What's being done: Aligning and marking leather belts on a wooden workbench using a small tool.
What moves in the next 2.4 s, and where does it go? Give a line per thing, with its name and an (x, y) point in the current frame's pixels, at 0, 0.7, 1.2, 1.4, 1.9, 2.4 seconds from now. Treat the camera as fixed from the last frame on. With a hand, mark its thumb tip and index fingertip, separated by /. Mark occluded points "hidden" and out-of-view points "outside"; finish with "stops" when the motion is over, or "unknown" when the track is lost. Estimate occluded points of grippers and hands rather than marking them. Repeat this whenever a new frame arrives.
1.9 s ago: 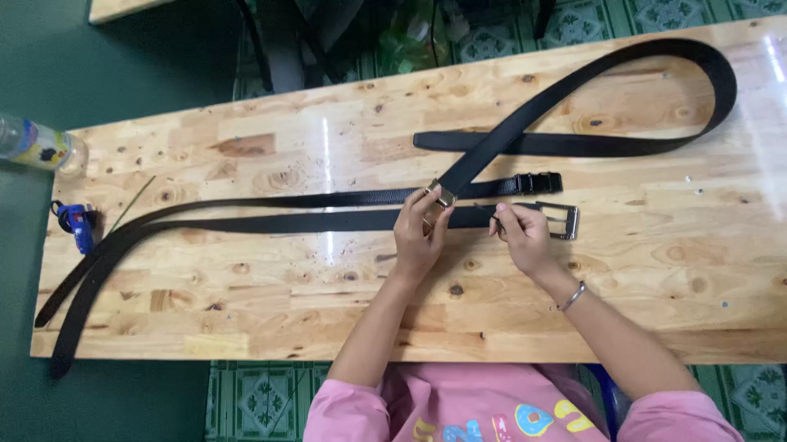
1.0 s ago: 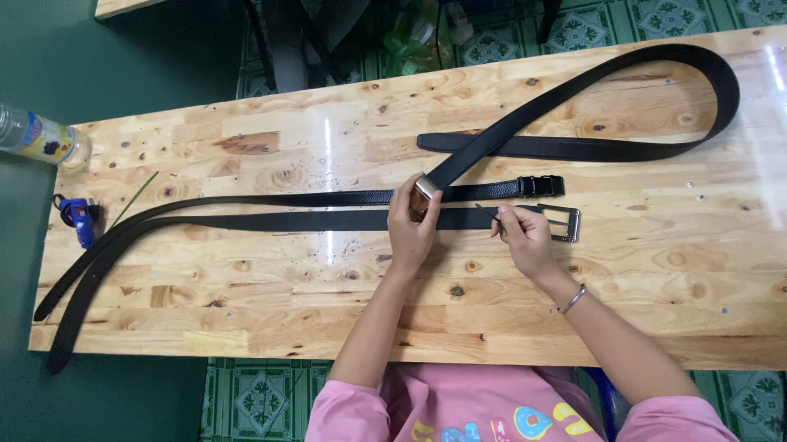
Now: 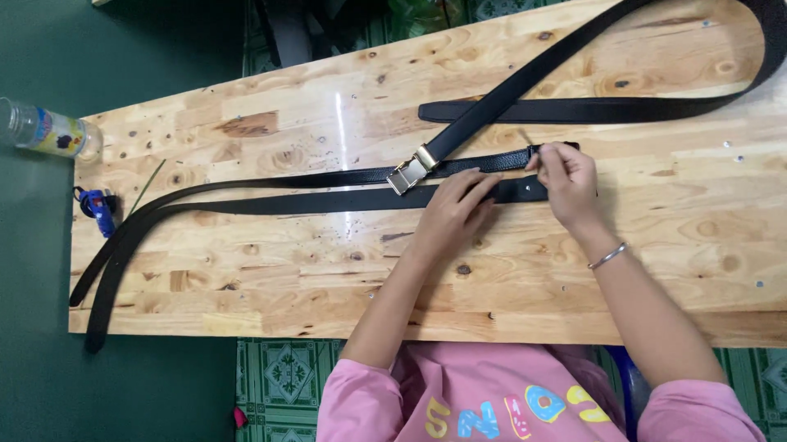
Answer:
green-handled screwdriver: (534, 150) (535, 162) (607, 122) (603, 127) (597, 134) (594, 151)
left hand: (493, 201)/(499, 175) (511, 215)/(523, 189) (540, 171)/(534, 143) (539, 171)/(535, 144) (535, 170)/(526, 144) (533, 168)/(526, 145)
right hand: (544, 146)/(531, 168) (533, 155)/(526, 174) (591, 125)/(598, 106) (603, 113)/(588, 121) (595, 120)/(618, 109) (589, 126)/(598, 152)

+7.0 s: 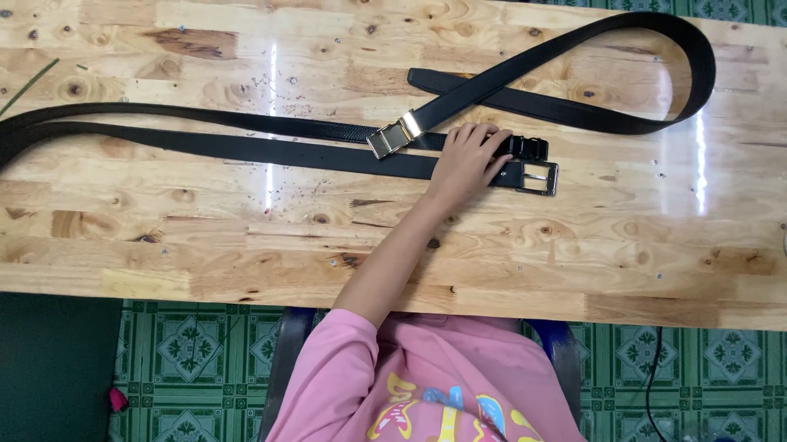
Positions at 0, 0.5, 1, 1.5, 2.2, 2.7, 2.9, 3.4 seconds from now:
green-handled screwdriver: hidden hidden hidden (575, 129) (574, 132) (575, 136) (574, 138) (563, 145)
left hand: (509, 156)/(509, 133) (512, 152)/(523, 141) (509, 158)/(527, 144) (512, 154)/(510, 128) stops

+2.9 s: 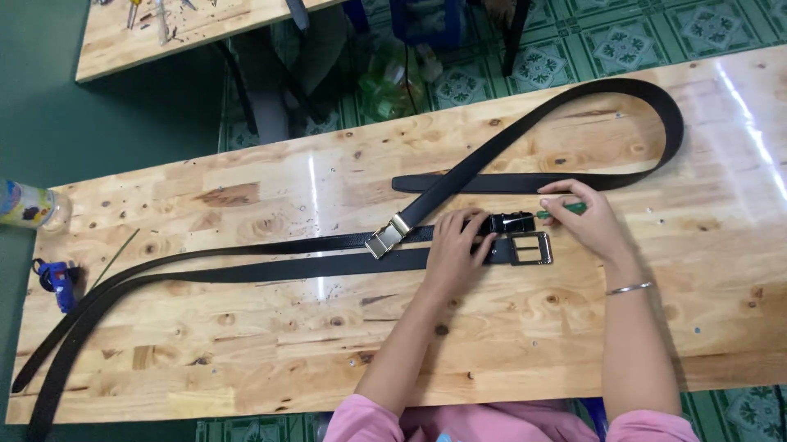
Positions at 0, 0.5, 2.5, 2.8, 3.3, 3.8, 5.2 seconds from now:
left hand: (495, 235)/(487, 214) (495, 234)/(489, 215) outside outside outside outside (502, 250)/(504, 225)
right hand: (544, 207)/(541, 189) (533, 213)/(525, 200) (555, 196)/(548, 197) (562, 187)/(553, 193) (558, 187)/(551, 193) (557, 187)/(550, 191) (563, 183)/(555, 179)

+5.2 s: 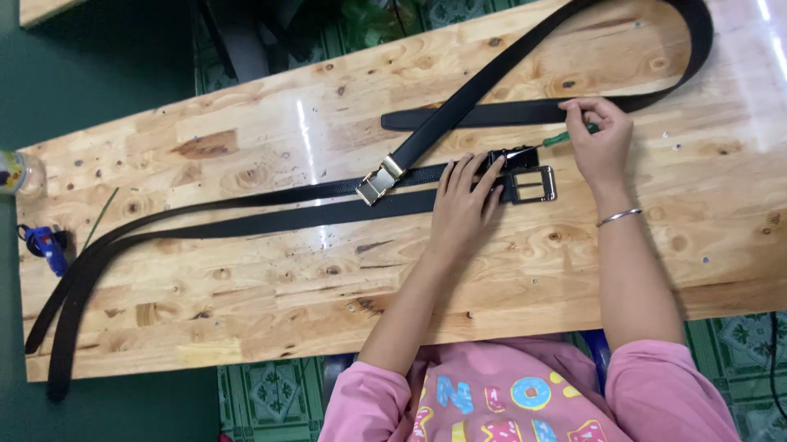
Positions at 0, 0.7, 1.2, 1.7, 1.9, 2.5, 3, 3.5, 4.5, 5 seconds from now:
green-handled screwdriver: (555, 140) (554, 143) (571, 138) (552, 145) (553, 149) (545, 156) (550, 150) (555, 151) stops
right hand: (571, 106)/(562, 102) (565, 112)/(556, 110) (587, 96)/(590, 99) (543, 120)/(560, 134) (541, 123)/(561, 139) (513, 143)/(532, 153) (525, 133)/(543, 148) (530, 130)/(549, 152) (540, 125)/(552, 151) (537, 127)/(550, 148)

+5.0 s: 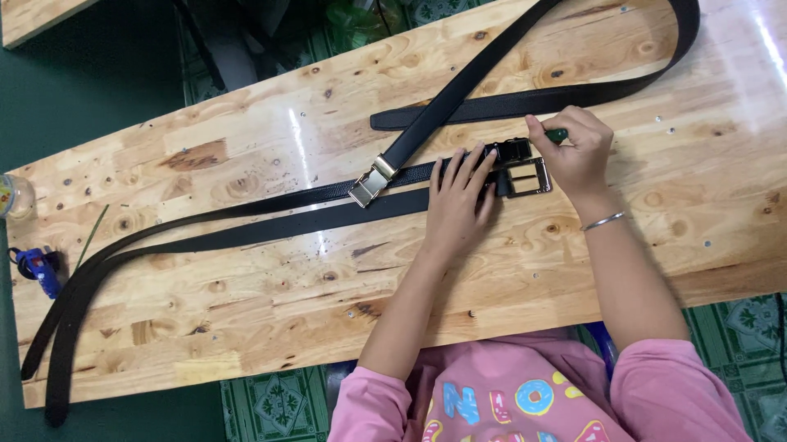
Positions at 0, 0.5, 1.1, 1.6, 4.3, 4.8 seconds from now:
green-handled screwdriver: (550, 136) (548, 145) (551, 144) (551, 142) (571, 108) (572, 105)
right hand: (527, 115)/(542, 136) (532, 119)/(545, 148) (535, 117)/(547, 149) (531, 115)/(547, 146) (593, 72)/(567, 102) (594, 68)/(569, 98)

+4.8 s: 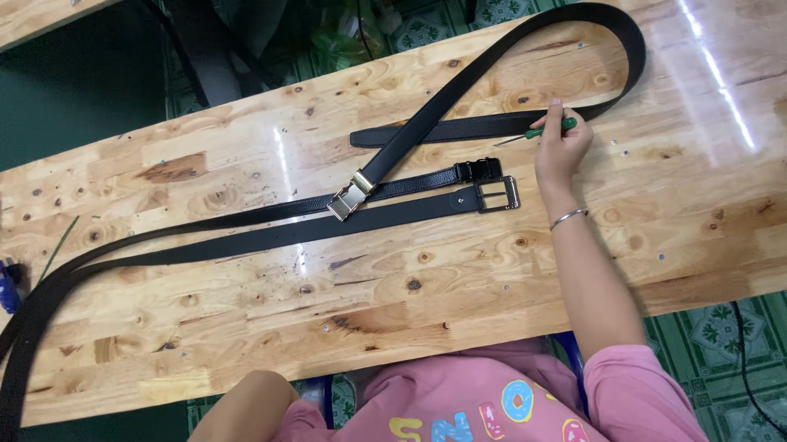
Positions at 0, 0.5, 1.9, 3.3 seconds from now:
green-handled screwdriver: (537, 131) (541, 132) (528, 108) (399, 201)
black belt with gold buckle: (494, 52) (494, 52) (493, 55) (477, 57)
right hand: (556, 99)/(534, 125) (560, 100)/(538, 126) (532, 118)/(533, 103) (413, 217)/(402, 208)

